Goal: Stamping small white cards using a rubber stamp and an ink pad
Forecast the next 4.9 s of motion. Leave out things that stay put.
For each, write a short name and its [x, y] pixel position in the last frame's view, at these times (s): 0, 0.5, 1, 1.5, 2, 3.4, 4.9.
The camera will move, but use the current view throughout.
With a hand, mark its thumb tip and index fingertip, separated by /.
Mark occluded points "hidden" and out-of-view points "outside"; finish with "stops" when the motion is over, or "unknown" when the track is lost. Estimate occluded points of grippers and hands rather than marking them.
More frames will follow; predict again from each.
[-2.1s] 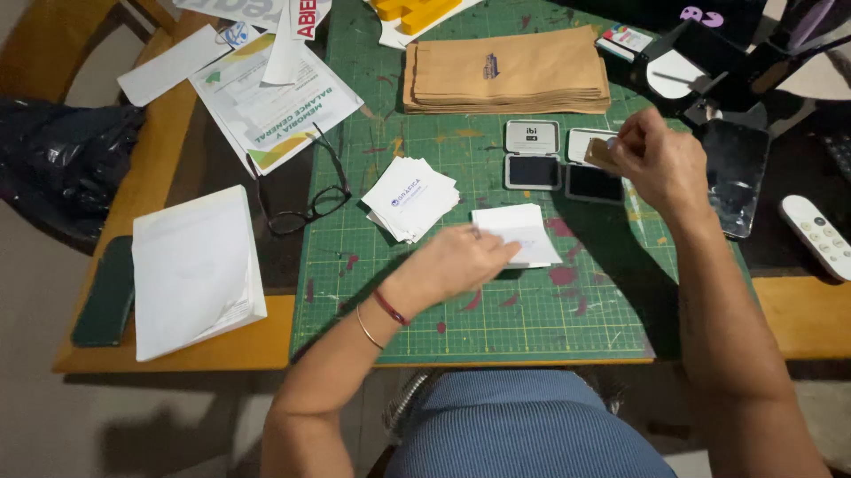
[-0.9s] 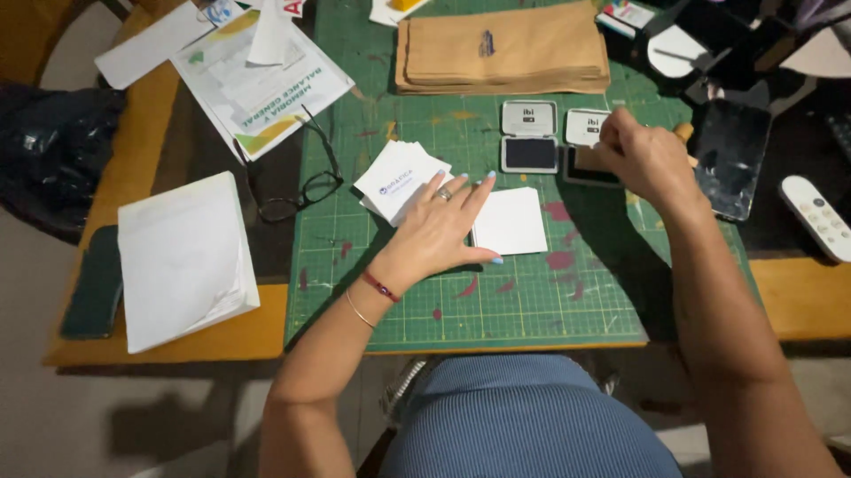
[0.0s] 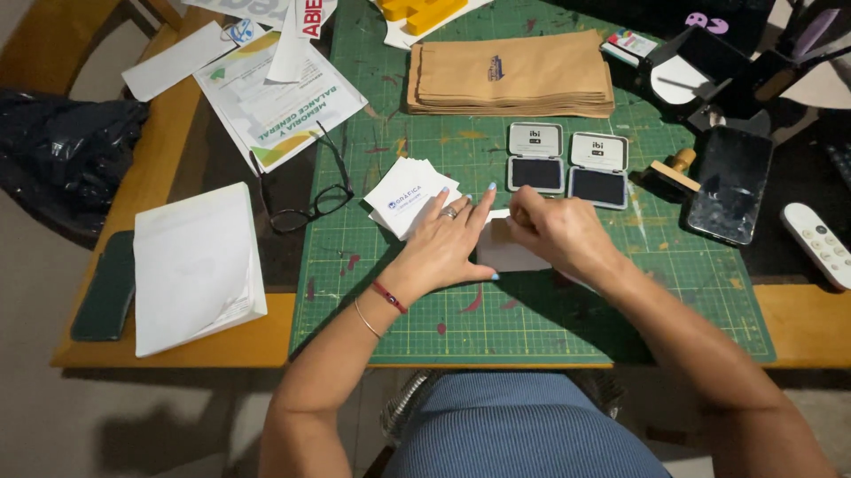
wooden rubber stamp: [509, 230] [506, 231] [531, 205] [609, 181] [617, 179] stops
black water bottle: hidden hidden hidden hidden hidden [696, 295] [622, 373]
steel bottle cap with strap: hidden hidden hidden hidden hidden [752, 170] [460, 249]
left hand: [494, 277]/[492, 190] [495, 276]/[493, 189] [494, 276]/[493, 190] [497, 278]/[496, 193] [509, 248]/[507, 182] [702, 226]/[746, 127] [450, 242]/[487, 235]
right hand: [512, 229]/[526, 215] [508, 235]/[521, 217] [534, 210]/[541, 183] [600, 181]/[624, 143] [683, 116]/[714, 77] [709, 343]/[703, 231] [669, 351]/[598, 313]

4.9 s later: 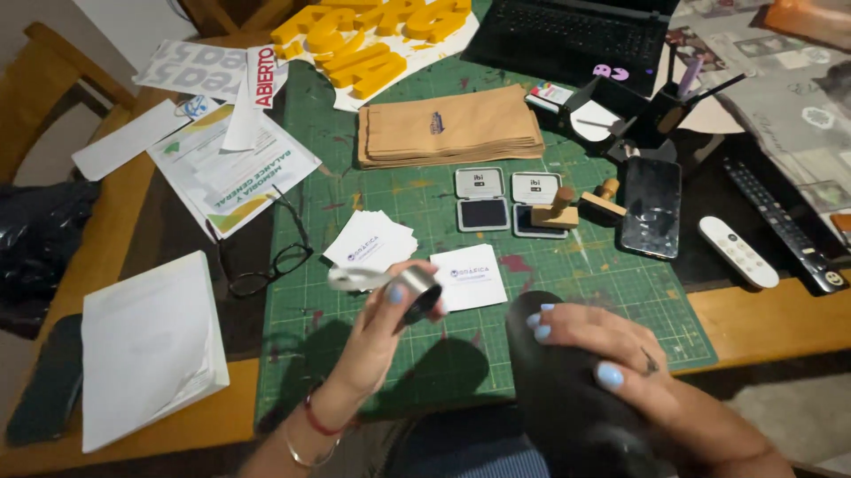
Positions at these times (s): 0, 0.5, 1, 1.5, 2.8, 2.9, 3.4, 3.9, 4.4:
black water bottle: [572, 392] [567, 368] [585, 343] [609, 332] [614, 328] stops
steel bottle cap with strap: [415, 292] [379, 300] [384, 300] [389, 301] [399, 306] stops
left hand: [403, 287]/[439, 275] [355, 292]/[392, 282] [359, 290]/[394, 280] [365, 291]/[401, 282] [376, 289]/[417, 290] [376, 288]/[415, 289] [378, 287]/[418, 289] stops
right hand: [607, 365]/[545, 337] [629, 408]/[557, 339] [672, 430]/[587, 335] [685, 436]/[626, 336] [692, 459]/[633, 351] [684, 454]/[627, 349] [688, 451]/[625, 348] [673, 442]/[630, 348] [711, 474]/[617, 331]

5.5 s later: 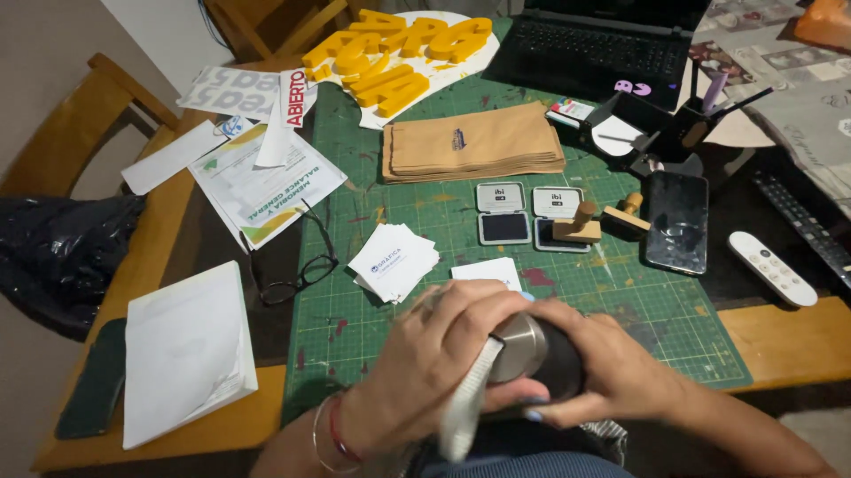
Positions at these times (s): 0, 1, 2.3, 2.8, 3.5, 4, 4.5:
wooden rubber stamp: [577, 227] [577, 227] [577, 227] [577, 227] [561, 225] stops
small white card: [485, 275] [485, 275] [485, 275] [485, 275] [485, 275] [485, 275] [467, 245]
left hand: [548, 392]/[516, 298] [464, 302]/[453, 237] [467, 274]/[467, 245] [468, 280]/[468, 253] [489, 326]/[489, 275] [486, 310]/[486, 282] [452, 268]/[460, 255]

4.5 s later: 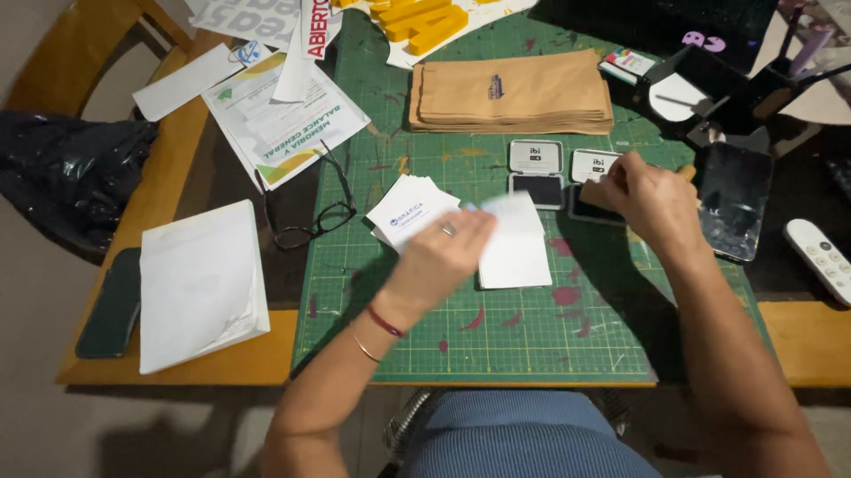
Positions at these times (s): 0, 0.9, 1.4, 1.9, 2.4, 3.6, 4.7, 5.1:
wooden rubber stamp: [600, 194] [597, 195] [597, 195] [513, 243] [505, 250] [601, 179] [597, 177] [591, 185]
small white card: [505, 212] [431, 203] [431, 203] [431, 203] [431, 203] [431, 203] hidden hidden
small white card: [515, 259] [515, 259] [515, 259] [515, 259] [515, 259] [515, 259] [403, 206] [400, 203]
left hand: [481, 234]/[491, 220] [457, 236]/[413, 165] [450, 231]/[416, 162] [450, 234]/[420, 164] [476, 238]/[463, 178] [505, 291]/[515, 258] [394, 228]/[402, 236] [446, 223]/[435, 200]
right hand: [610, 178]/[624, 175] [606, 183]/[620, 176] [605, 188]/[617, 174] [521, 238]/[528, 224] [504, 250]/[519, 237] [617, 162]/[628, 159] [611, 165]/[624, 158] [596, 180]/[609, 168]

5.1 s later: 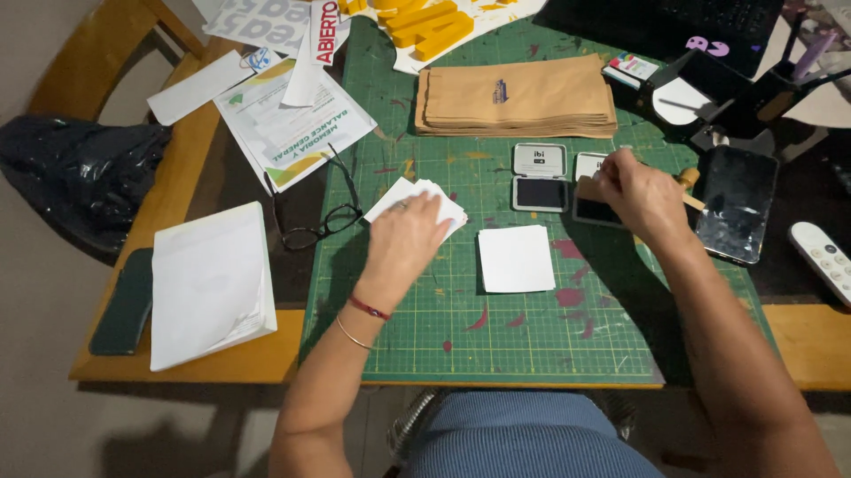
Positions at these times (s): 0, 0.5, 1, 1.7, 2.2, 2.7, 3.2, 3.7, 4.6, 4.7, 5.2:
wooden rubber stamp: [594, 189] [594, 190] [573, 196] [505, 245] [507, 248] [594, 182] [594, 196] stops
small white card: [516, 259] [516, 259] [516, 259] [516, 259] [516, 259] [516, 259] [516, 251] [516, 259] [488, 243] [465, 196] [417, 206]
left hand: [450, 225]/[440, 203] [502, 274]/[491, 217] [501, 304]/[496, 215] [495, 300]/[495, 208] [495, 300]/[496, 211] [500, 295]/[517, 242] [501, 270]/[510, 256] [502, 292]/[516, 260] [480, 241]/[494, 229] [450, 215]/[455, 194] [454, 238]/[431, 198]
right hand: [600, 183]/[613, 172] [597, 183]/[612, 173] [579, 190]/[592, 176] [507, 249]/[519, 232] [508, 244]/[516, 228] [609, 167]/[620, 162] [604, 186]/[616, 176] stops

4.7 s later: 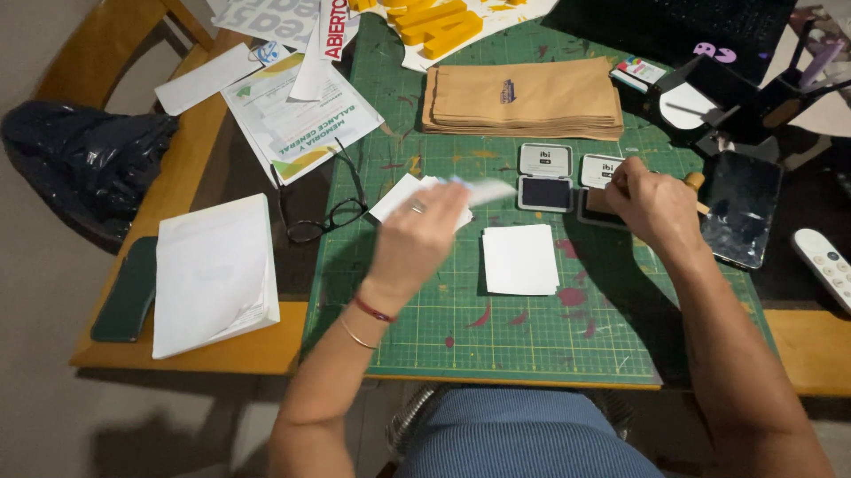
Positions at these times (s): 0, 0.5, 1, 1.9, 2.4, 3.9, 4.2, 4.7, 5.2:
wooden rubber stamp: [605, 200] [604, 198] [603, 195] [607, 194] [608, 193] [524, 245] [517, 247] [511, 249] [559, 203]
small white card: [476, 193] [426, 203] [409, 208] stops
left hand: [459, 211]/[466, 191] [461, 235]/[440, 195] [502, 294]/[509, 219] [510, 291]/[506, 213] [504, 288]/[502, 213] [496, 295]/[497, 216] [503, 291]/[493, 231] [505, 291]/[492, 230] [507, 295]/[501, 231]
right hand: [614, 186]/[628, 183] [617, 184]/[628, 181] [615, 182]/[629, 177] [606, 184]/[630, 176] [609, 182]/[630, 178] [529, 243]/[535, 223] [521, 245]/[529, 229] [515, 252]/[524, 235] [564, 199]/[573, 185]

